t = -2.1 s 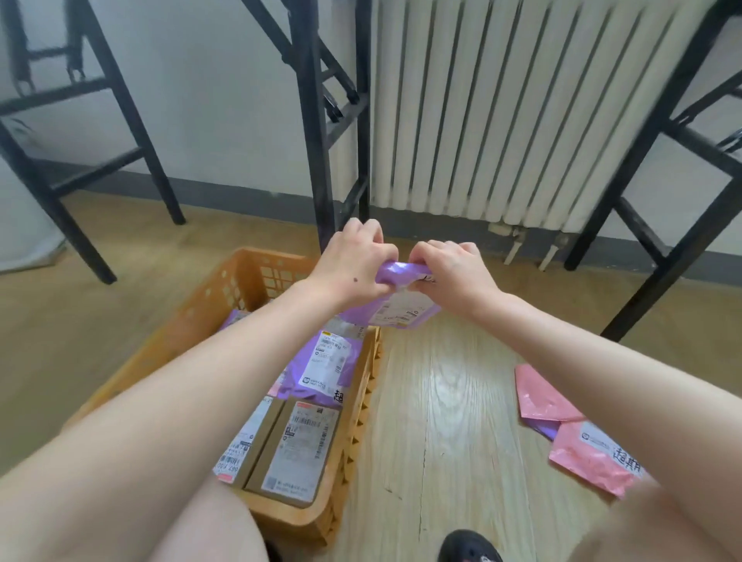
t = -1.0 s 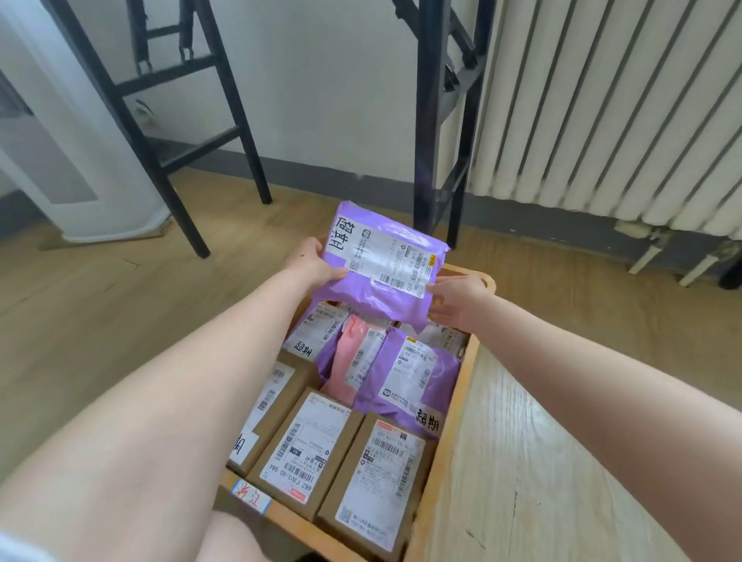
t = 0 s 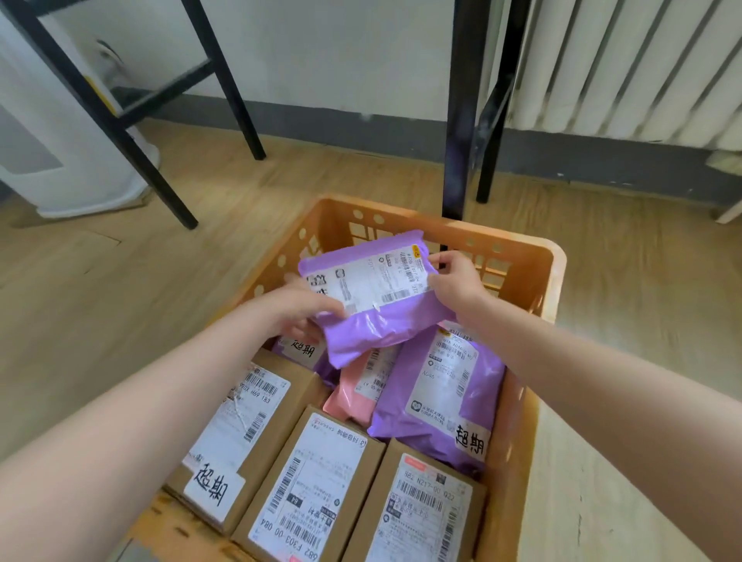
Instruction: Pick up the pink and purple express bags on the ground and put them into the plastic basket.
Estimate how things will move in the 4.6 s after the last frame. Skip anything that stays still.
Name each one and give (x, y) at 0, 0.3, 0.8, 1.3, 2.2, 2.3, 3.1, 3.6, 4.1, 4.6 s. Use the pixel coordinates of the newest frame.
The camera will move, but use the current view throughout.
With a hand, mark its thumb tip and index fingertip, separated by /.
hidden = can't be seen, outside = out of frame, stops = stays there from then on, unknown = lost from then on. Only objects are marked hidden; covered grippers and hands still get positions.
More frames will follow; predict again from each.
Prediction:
purple express bag: (373, 295) (372, 300) (339, 308) (336, 312) (350, 325) stops
left hand: (343, 316)/(321, 301) (337, 313)/(321, 292) (307, 322)/(284, 301) (347, 355)/(350, 316) outside outside outside outside outside outside
right hand: (436, 278)/(426, 261) (414, 259)/(410, 251) (376, 313)/(380, 301) (390, 331)/(370, 320) outside outside outside outside outside outside

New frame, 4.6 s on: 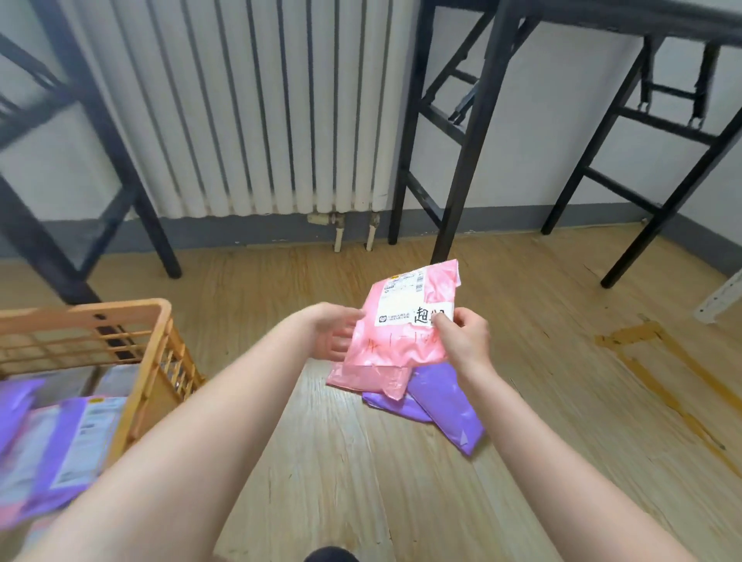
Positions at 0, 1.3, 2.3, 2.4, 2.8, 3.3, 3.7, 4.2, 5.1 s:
pink express bag: (403, 315) (43, 385) (47, 441) (62, 444) stops
pink express bag: (369, 378) (369, 378) (369, 378) (369, 378) (369, 378) (369, 378) (369, 378) (371, 368) (353, 300)
left hand: (367, 317)/(368, 332) outside outside outside (191, 298)/(184, 303) (414, 326)/(414, 330) (397, 391)/(395, 394) (382, 409)/(386, 406) (319, 270)/(330, 278)
right hand: (435, 321)/(440, 330) (81, 374)/(99, 370) (74, 369)/(77, 370) (88, 355)/(91, 356) (270, 305)/(268, 309) (435, 341)/(427, 345) (425, 398)/(419, 392) (393, 391)/(395, 397) (374, 296)/(377, 290)

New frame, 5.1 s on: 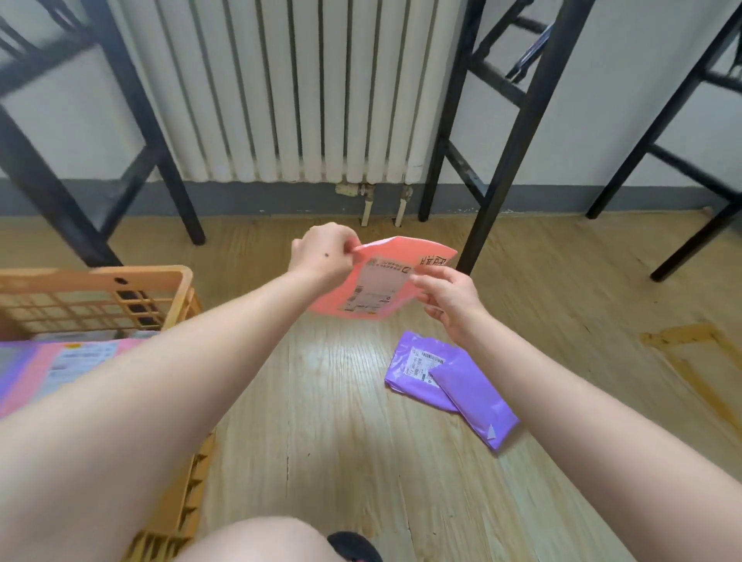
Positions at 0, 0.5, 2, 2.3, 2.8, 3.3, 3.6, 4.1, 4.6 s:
pink express bag: (383, 278) (230, 237) outside outside (11, 351) (69, 392) (69, 404) (55, 399) (55, 399)
left hand: (351, 244)/(362, 254) (112, 200)/(118, 217) outside outside outside (4, 417)/(5, 388) outside/(4, 381) (65, 380)/(82, 378) (301, 274)/(300, 279)
right hand: (410, 277)/(412, 270) (256, 266)/(268, 255) (84, 297)/(162, 276) (50, 317)/(94, 316) (68, 350)/(88, 346) (106, 359)/(122, 311) (125, 394)/(121, 388) (141, 343)/(129, 339) (346, 291)/(336, 295)

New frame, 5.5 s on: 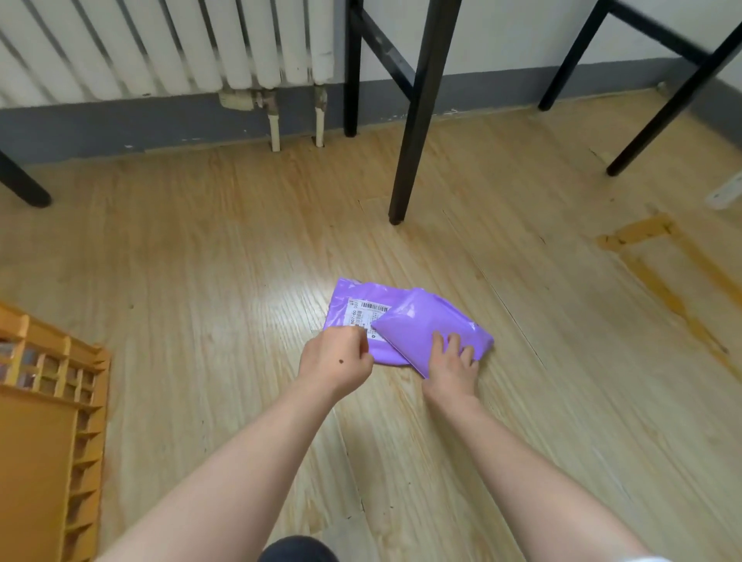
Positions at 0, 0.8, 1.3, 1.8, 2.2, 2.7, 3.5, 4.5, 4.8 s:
purple express bag: (431, 330) (431, 343) (363, 315) (33, 196) outside outside outside outside outside
left hand: (357, 347)/(362, 350) (351, 343)/(358, 344) (295, 330)/(271, 341) outside outside outside outside (61, 316)/(55, 328) (241, 348)/(249, 354)
right hand: (433, 381)/(438, 335) (461, 351)/(457, 325) (410, 318)/(404, 295) (175, 237)/(156, 184) outside outside outside (175, 284)/(173, 287) (327, 337)/(325, 337)

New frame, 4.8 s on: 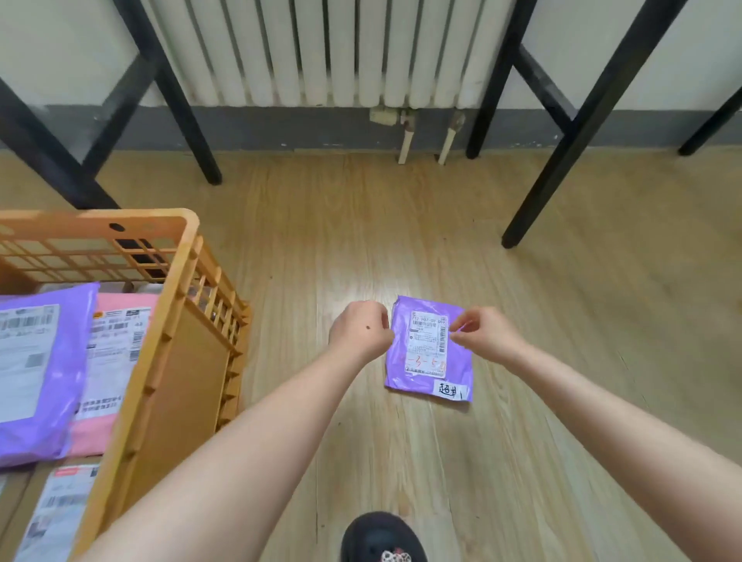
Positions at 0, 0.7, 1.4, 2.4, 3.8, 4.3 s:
purple express bag: (35, 371) (35, 371) (35, 371) (27, 382) outside outside
purple express bag: (430, 349) (433, 349) (377, 263) (38, 327) (80, 390) (111, 369)
left hand: (378, 330)/(384, 336) (396, 355)/(385, 343) (314, 265)/(314, 258) outside outside/(2, 348) (12, 425)/(21, 344)
right hand: (452, 338)/(451, 337) (469, 367)/(475, 350) (432, 270)/(437, 259) (96, 293)/(73, 295) (38, 466)/outside (66, 450)/(37, 382)

